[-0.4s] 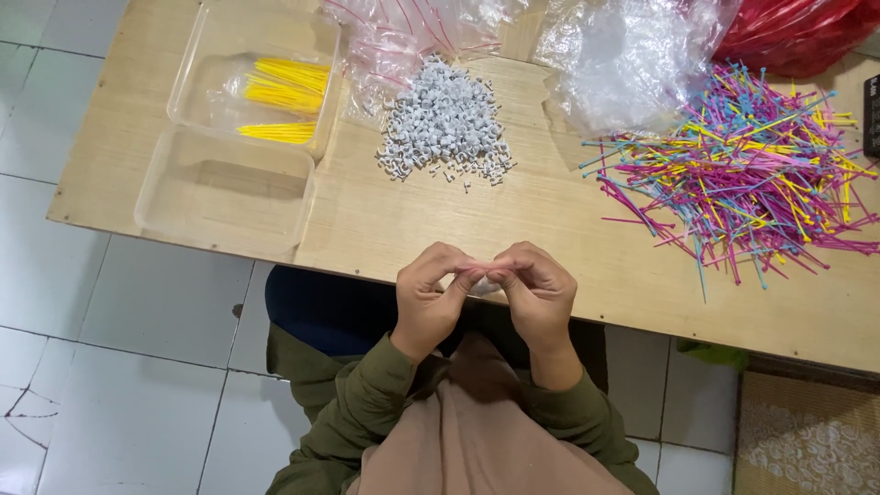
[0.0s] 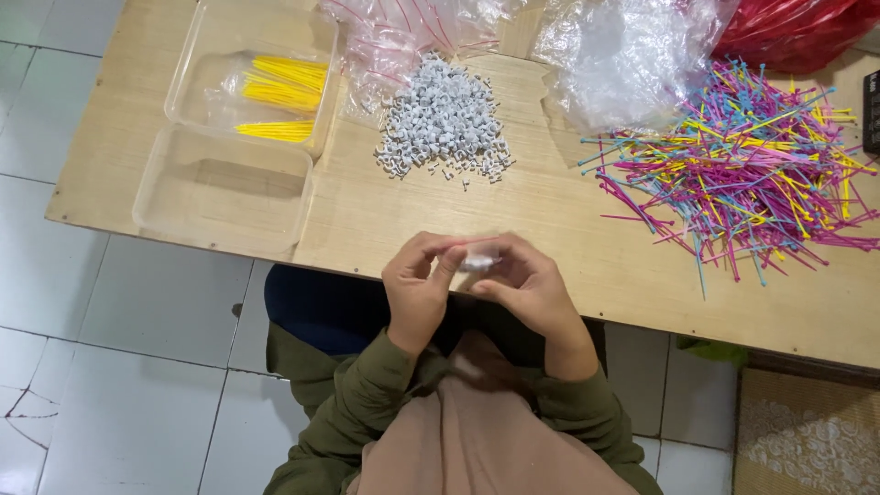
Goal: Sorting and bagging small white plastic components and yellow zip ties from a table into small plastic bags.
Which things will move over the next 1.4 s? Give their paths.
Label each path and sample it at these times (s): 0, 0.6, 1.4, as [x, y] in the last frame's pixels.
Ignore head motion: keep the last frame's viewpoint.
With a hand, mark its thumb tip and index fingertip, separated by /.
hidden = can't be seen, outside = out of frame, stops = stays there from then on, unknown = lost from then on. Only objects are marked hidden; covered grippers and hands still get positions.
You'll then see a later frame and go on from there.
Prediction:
small zip bag of white plastic components: [476, 260] [484, 244] [487, 245]
left hand: [469, 247]/[466, 237] [490, 265]/[478, 258] [482, 252]/[476, 232]
right hand: [472, 285]/[484, 242] [492, 274]/[493, 246] [492, 258]/[497, 256]

